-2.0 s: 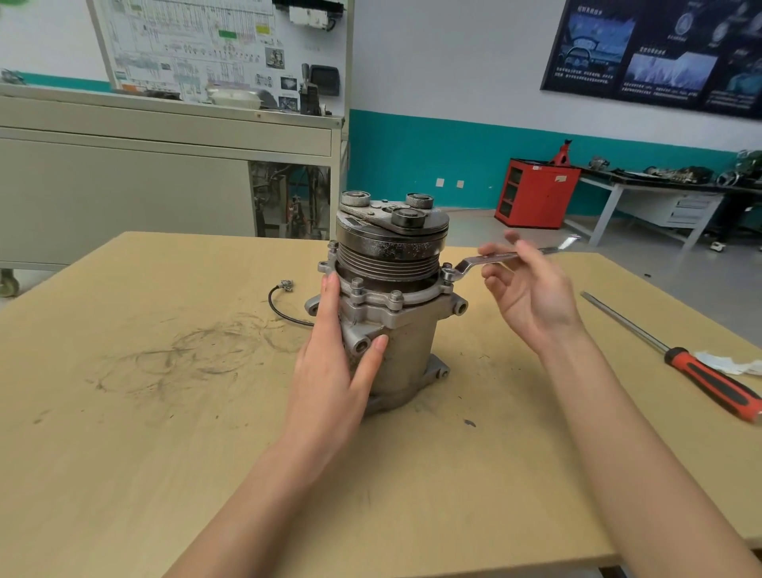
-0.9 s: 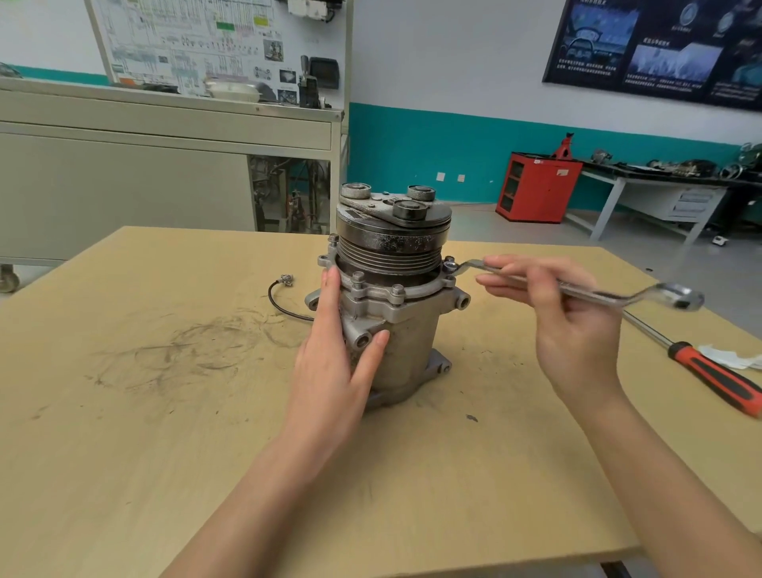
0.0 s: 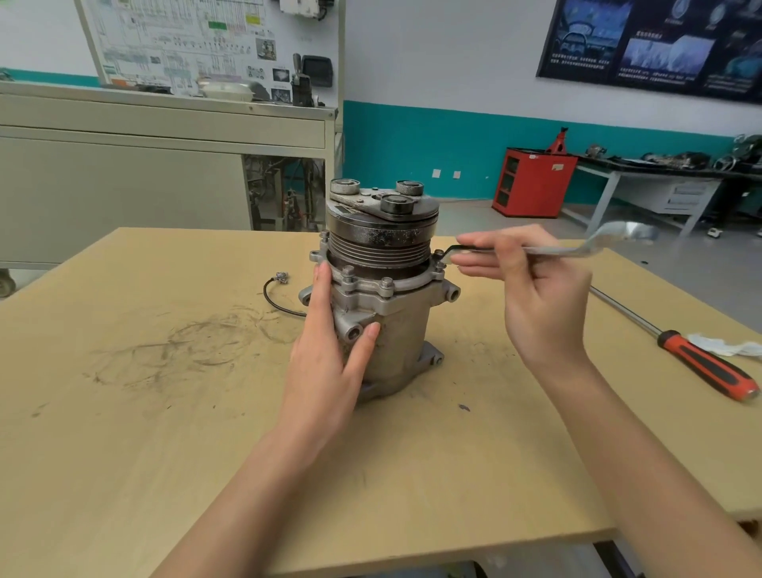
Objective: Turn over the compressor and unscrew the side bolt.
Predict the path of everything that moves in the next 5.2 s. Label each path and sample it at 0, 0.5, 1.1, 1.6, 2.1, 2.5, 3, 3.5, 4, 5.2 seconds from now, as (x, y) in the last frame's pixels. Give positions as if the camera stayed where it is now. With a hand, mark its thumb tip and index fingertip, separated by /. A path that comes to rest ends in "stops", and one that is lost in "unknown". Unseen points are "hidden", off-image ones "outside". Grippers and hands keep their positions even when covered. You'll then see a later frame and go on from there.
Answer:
silver offset ring wrench: (532, 250) (532, 297) (531, 293) (524, 291) (472, 221) (541, 239) (510, 244) (515, 197) (500, 177) (503, 174)
left hand: (378, 322)/(326, 252) (377, 322)/(326, 253) (362, 319)/(319, 251) stops
right hand: (502, 225)/(475, 234) (501, 266)/(478, 260) (506, 266)/(481, 262) (495, 258)/(472, 262) (471, 202)/(459, 206) (505, 212)/(480, 229) (510, 230)/(504, 225) (538, 172)/(479, 201) (519, 150)/(470, 185) (516, 142)/(461, 186)

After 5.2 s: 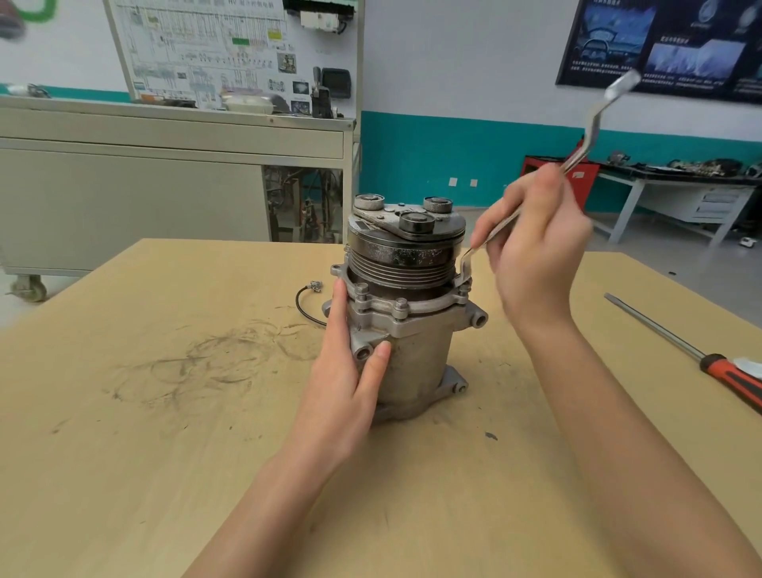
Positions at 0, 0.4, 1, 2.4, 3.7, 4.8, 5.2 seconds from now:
silver offset ring wrench: (542, 192) (483, 252) (519, 189) (523, 180) (514, 179) (520, 226) (745, 154)
left hand: (389, 341)/(344, 273) (389, 343)/(345, 273) (392, 343)/(340, 271) (436, 297)/(429, 240) (446, 257)/(356, 180) (446, 258)/(356, 191) (441, 257)/(356, 191)
right hand: (557, 158)/(494, 205) (495, 235)/(478, 246) (531, 160)/(485, 196) (546, 149)/(493, 190) (537, 139)/(484, 191) (568, 177)/(503, 236) (749, 138)/outside

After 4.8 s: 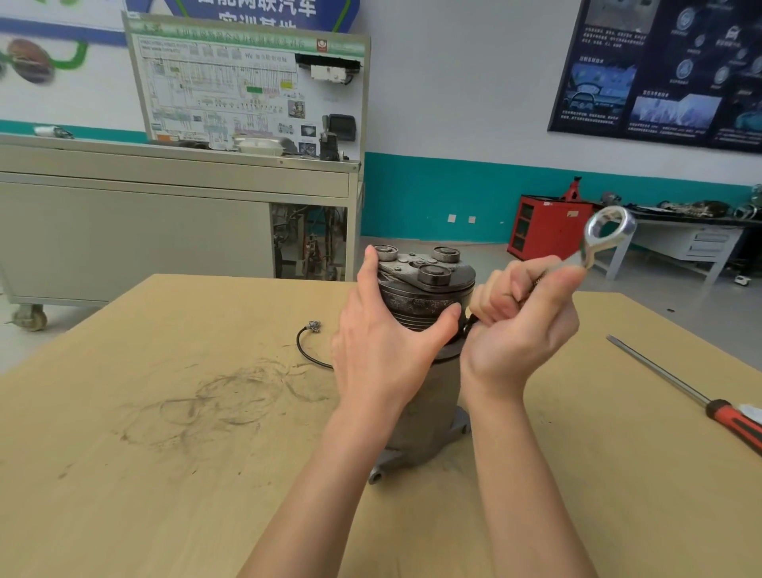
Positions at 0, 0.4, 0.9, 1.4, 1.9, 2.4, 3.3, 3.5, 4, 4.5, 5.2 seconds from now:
silver offset ring wrench: (527, 286) (727, 224) (566, 304) (572, 324) (487, 280) (599, 281) (611, 316) (598, 343) (568, 376) (549, 310) (615, 286)
left hand: (456, 307)/(370, 242) (451, 307)/(371, 243) (454, 326)/(347, 251) (445, 341)/(357, 271) (443, 342)/(361, 273) (443, 341)/(361, 274) (444, 342)/(361, 274) (444, 342)/(360, 273) (443, 351)/(355, 276) (442, 350)/(356, 280) (440, 350)/(358, 284)
right hand: (570, 245)/(512, 294) (730, 210)/(755, 239) (630, 293)/(581, 301) (627, 313)/(570, 321) (490, 248)/(501, 265) (616, 247)/(593, 249) (588, 293)/(558, 291) (580, 313)/(546, 316) (534, 338)/(513, 336) (552, 298)/(545, 296) (588, 273)/(546, 273)

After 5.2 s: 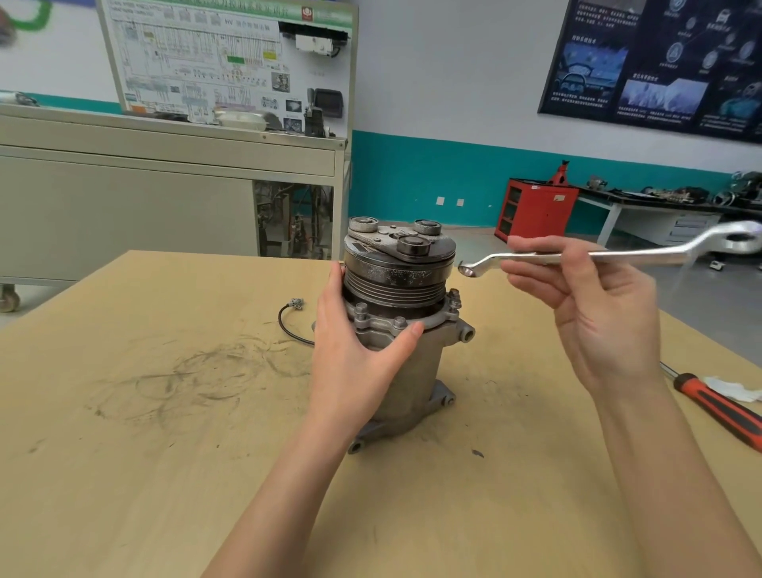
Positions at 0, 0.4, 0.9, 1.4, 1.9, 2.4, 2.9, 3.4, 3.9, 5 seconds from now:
silver offset ring wrench: (592, 256) (549, 328) (538, 351) (531, 338) (502, 268) (503, 252) (575, 296) (533, 334) (530, 329) (551, 333)
left hand: (420, 323)/(339, 257) (420, 321)/(340, 258) (422, 322)/(343, 259) (418, 337)/(327, 254) (407, 353)/(321, 273) stops
right hand: (567, 243)/(526, 244) (514, 311)/(497, 284) (495, 322)/(476, 299) (496, 309)/(471, 298) (498, 258)/(487, 261) (498, 235)/(499, 247) (541, 275)/(506, 279) (490, 307)/(479, 294) (486, 304)/(472, 291) (522, 296)/(494, 293)

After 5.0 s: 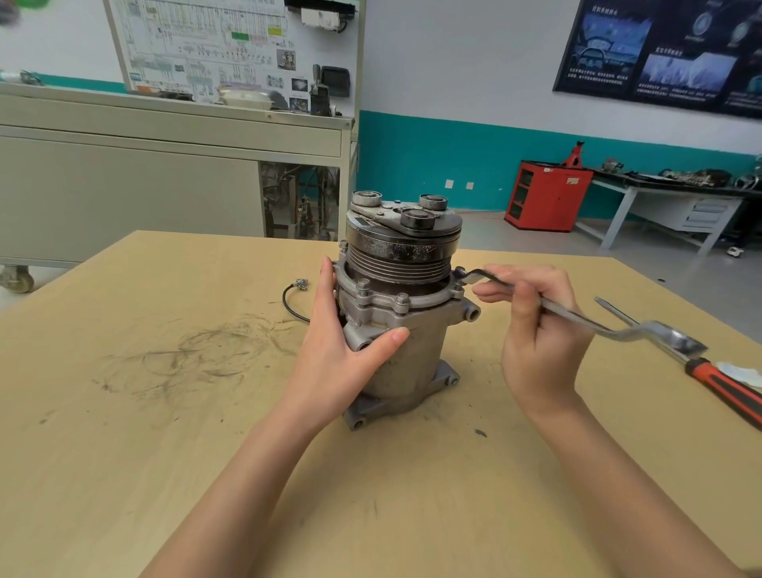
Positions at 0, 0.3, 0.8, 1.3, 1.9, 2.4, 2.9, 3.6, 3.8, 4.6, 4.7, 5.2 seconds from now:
silver offset ring wrench: (560, 310) (564, 317) (518, 259) (556, 209) (568, 311) (575, 296) (488, 244) (564, 312) (530, 258) (557, 298) (551, 308) (500, 243)
right hand: (530, 272)/(501, 269) (530, 276)/(502, 275) (512, 248)/(504, 250) (559, 180)/(514, 218) (518, 291)/(499, 277) (541, 274)/(512, 273) (491, 224)/(479, 226) (526, 279)/(503, 284) (521, 248)/(524, 242) (511, 275)/(491, 260) (511, 282)/(492, 267) (494, 231)/(495, 228)

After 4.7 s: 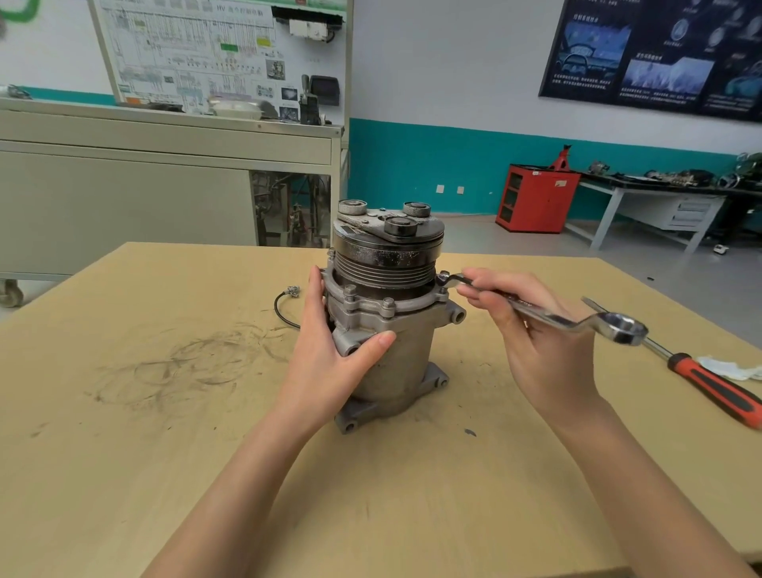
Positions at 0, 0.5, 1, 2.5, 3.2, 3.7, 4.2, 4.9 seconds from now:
silver offset ring wrench: (527, 309) (483, 248) (553, 223) (530, 332) (484, 246) (559, 250) (530, 315) (469, 239)
right hand: (489, 285)/(472, 271) (477, 236)/(478, 233) (535, 206)/(505, 226) (495, 300)/(487, 288) (485, 233)/(479, 240) (520, 226)/(489, 235) (482, 291)/(467, 283) (463, 229)/(457, 222)

